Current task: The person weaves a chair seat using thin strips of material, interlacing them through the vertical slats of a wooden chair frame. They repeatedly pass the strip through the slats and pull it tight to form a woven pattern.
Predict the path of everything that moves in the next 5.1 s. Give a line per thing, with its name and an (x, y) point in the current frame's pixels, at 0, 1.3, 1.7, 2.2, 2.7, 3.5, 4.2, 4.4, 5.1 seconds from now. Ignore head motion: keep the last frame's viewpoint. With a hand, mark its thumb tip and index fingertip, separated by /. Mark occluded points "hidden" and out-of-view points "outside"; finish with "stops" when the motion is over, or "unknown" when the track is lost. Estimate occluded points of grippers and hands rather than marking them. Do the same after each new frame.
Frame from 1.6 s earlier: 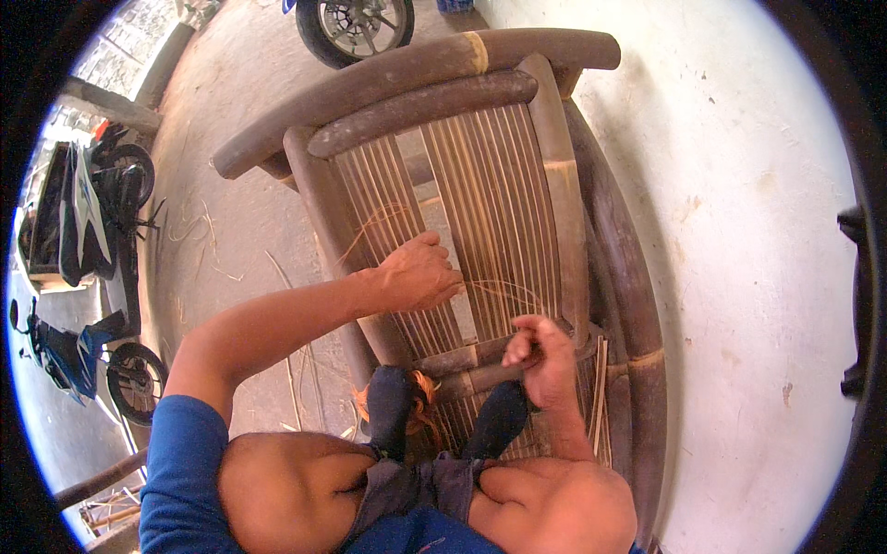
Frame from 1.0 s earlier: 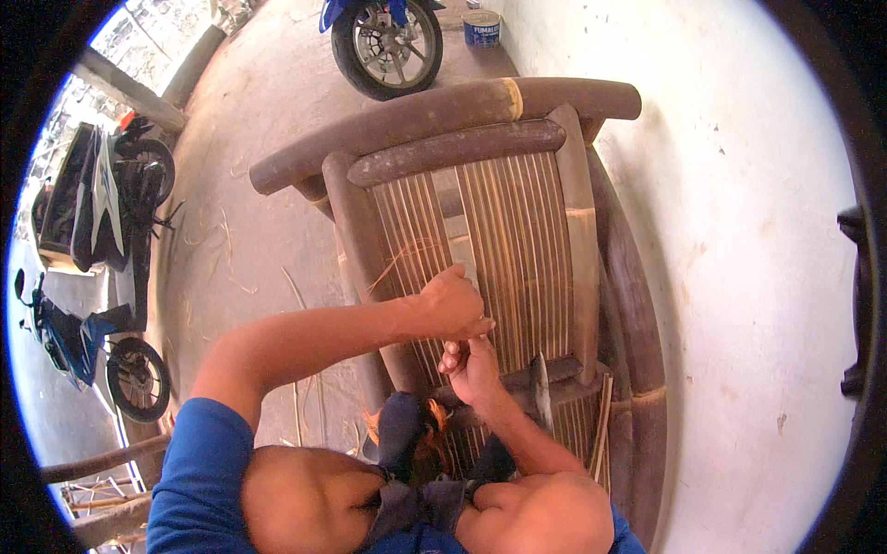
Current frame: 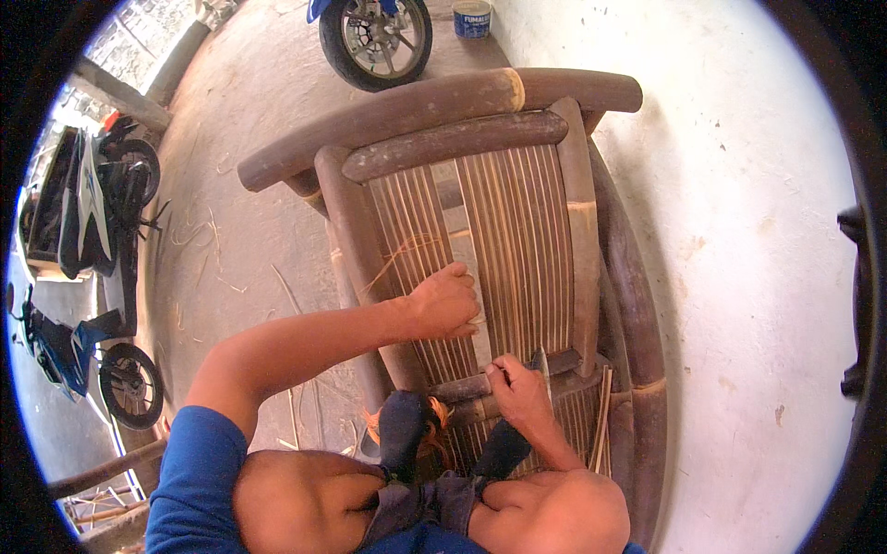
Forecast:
thin orange weaving strand: (485, 346) (465, 340) (486, 337) (475, 335) (469, 319) (442, 333) stops
thin orange weaving strand: (407, 245) (407, 245) (407, 245) (407, 245) (407, 245) (407, 245) (403, 254) (455, 233) (464, 236)
left hand: (466, 328)/(458, 315) (443, 402)/(450, 391) (460, 336)/(468, 317) (464, 340)/(473, 320) (467, 342)/(475, 330) (437, 227)/(441, 216) (436, 218)/(451, 209) (444, 237)/(440, 223) (465, 224)/(438, 224)
right hand: (491, 365)/(495, 365) (459, 345)/(447, 357) (499, 345)/(493, 347) (484, 334)/(487, 358) (468, 324)/(481, 346) (476, 300)/(486, 291) (413, 264)/(416, 251) (478, 226)/(467, 234) (447, 242)/(444, 241)

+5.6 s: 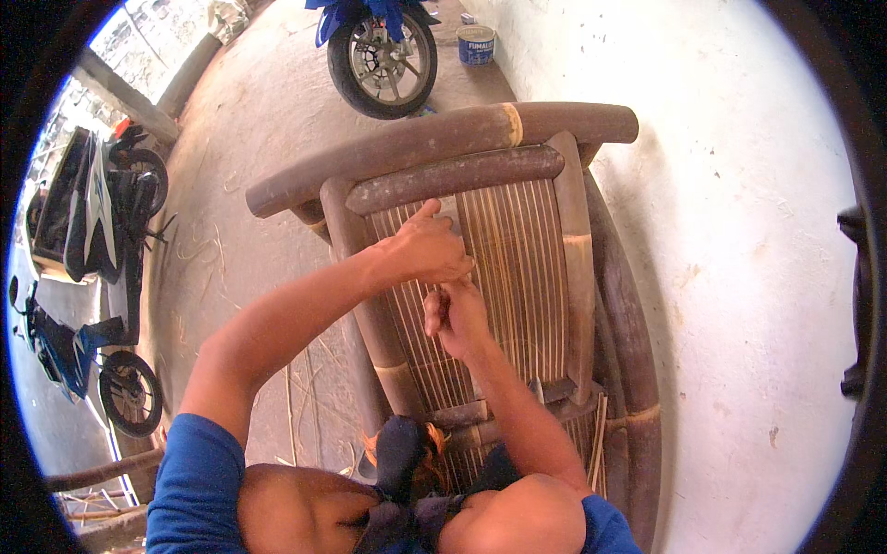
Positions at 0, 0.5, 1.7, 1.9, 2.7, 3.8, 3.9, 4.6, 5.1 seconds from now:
thin orange weaving strand: (468, 274) (469, 275) (461, 294) (464, 277) (456, 281) (441, 285) (439, 279) (454, 302) (388, 282)
left hand: (454, 271)/(442, 267) (456, 268)/(444, 267) (448, 270)/(436, 257) (458, 267)/(451, 264) (422, 322)/(420, 312) (447, 300)/(460, 284) (448, 298)/(460, 282) (441, 307)/(436, 297) (270, 253)/(281, 256)
right hand: (444, 271)/(435, 277) (450, 266)/(441, 273) (465, 324)/(472, 329) (462, 288)/(453, 295) (465, 290)/(459, 293) (437, 281)/(445, 305) (437, 275)/(446, 300) (632, 299)/(638, 293) (649, 343)/(659, 342)

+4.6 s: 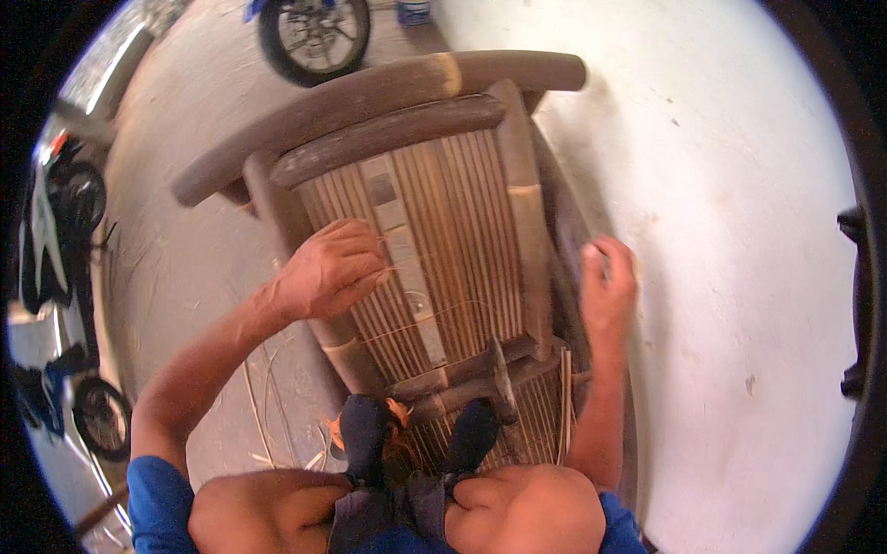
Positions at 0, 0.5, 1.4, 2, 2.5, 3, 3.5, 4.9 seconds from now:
thin orange weaving strand: (396, 269) (352, 243) stops
long orange twine strand: hidden hidden hidden (333, 400) (322, 389) (321, 373) (283, 339) (330, 275)
left hand: (382, 275)/(376, 266) (199, 244)/(212, 245) (341, 423)/(361, 440) (317, 396)/(330, 400) (310, 388)/(327, 394) (316, 391)/(328, 388) (276, 361)/(286, 352) (364, 359)/(361, 352)
right hand: (588, 250)/(594, 243) (609, 294)/(619, 293) (623, 300)/(631, 298) (488, 312)/(476, 273) (335, 389)/(321, 359) (312, 352)/(321, 363) (275, 327)/(285, 343) outside/(228, 12)

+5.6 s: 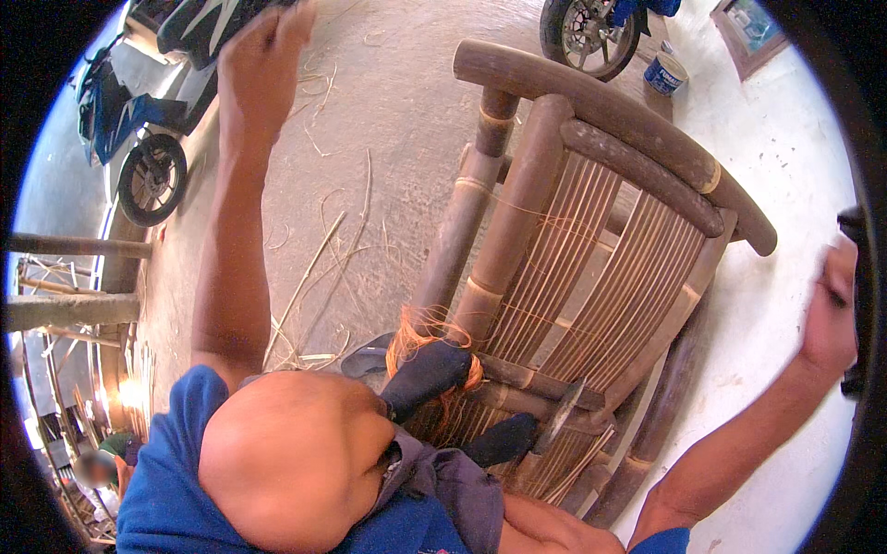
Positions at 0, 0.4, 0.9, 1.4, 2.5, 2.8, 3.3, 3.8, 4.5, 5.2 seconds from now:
long orange twine strand: (582, 111) (491, 219) (416, 217) (444, 292) (736, 62) (544, 185) (516, 224) (530, 223) (516, 238) (512, 235)
left hand: (316, 14)/(309, 27) (483, 218)/(498, 227) (351, 120)/(376, 132) (435, 285)/(425, 297) outside (452, 157)/(452, 166) (509, 258)/(487, 272) (505, 237)/(512, 247) (501, 212)/(515, 233) (490, 192)/(500, 204)

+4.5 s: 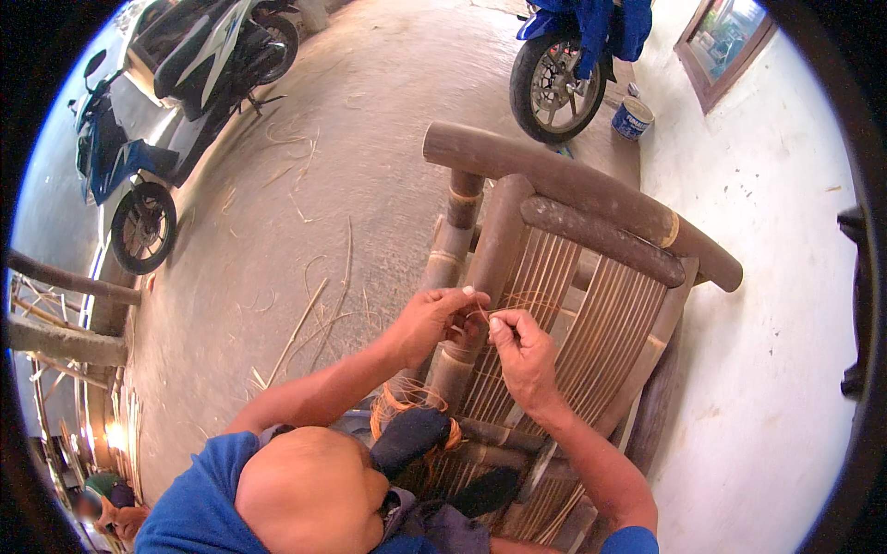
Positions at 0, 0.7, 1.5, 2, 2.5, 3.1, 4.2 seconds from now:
thin orange weaving strand: (527, 301) (527, 301) (527, 301) (527, 301) (527, 301) (527, 301) (550, 304)
long orange twine strand: (484, 312) (480, 309) (483, 314) (483, 340) (485, 343) (484, 338) (498, 315)
left hand: (469, 289)/(483, 306) (457, 272)/(468, 281) (472, 291)/(480, 303) (485, 341)/(475, 357) (485, 339)/(474, 352) (482, 334)/(472, 351) (491, 317)/(490, 323)
right hand: (494, 323)/(493, 322) (498, 320)/(490, 324) (487, 325)/(489, 319) (489, 352)/(490, 338) (491, 352)/(491, 344) (488, 345)/(487, 341) (566, 287)/(564, 296)

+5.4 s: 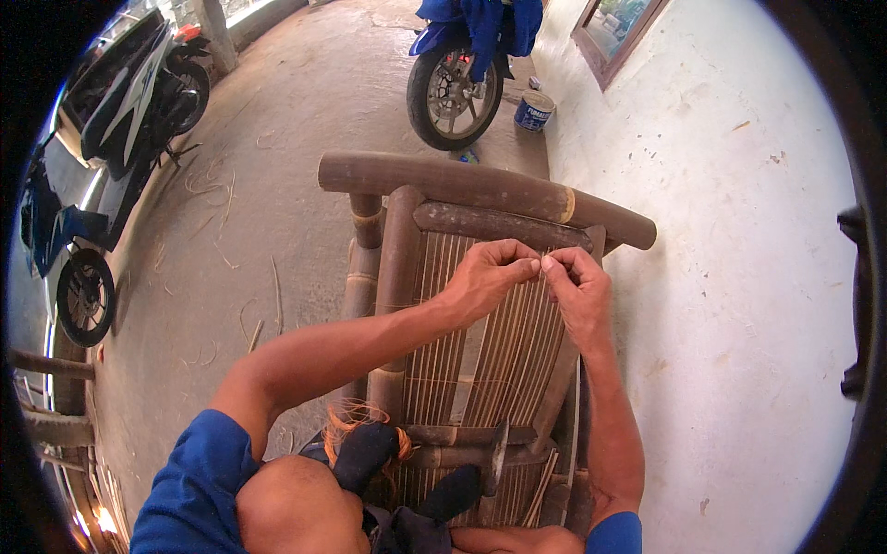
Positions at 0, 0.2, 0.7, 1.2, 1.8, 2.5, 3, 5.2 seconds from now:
thin orange weaving strand: (542, 258) (548, 256) (541, 268) (537, 272) (504, 283) (495, 286) (489, 285) (438, 308)
long orange twine strand: (538, 263) (540, 260) (537, 268) (530, 273) (499, 279) (489, 287) (485, 288) (439, 305)
left hand: (536, 264)/(537, 268) (535, 262)/(532, 270) (533, 269)/(526, 278) (524, 271)/(519, 281) (493, 272)/(500, 276) (488, 288)/(487, 299) (486, 291)/(481, 292) (426, 310)/(401, 320)
right hand: (548, 261)/(545, 264) (563, 261)/(562, 251) (550, 277)/(548, 258) (544, 273)/(551, 271) (499, 291)/(506, 288) (497, 293)/(499, 287) (492, 291)/(490, 286) (450, 316)/(452, 308)

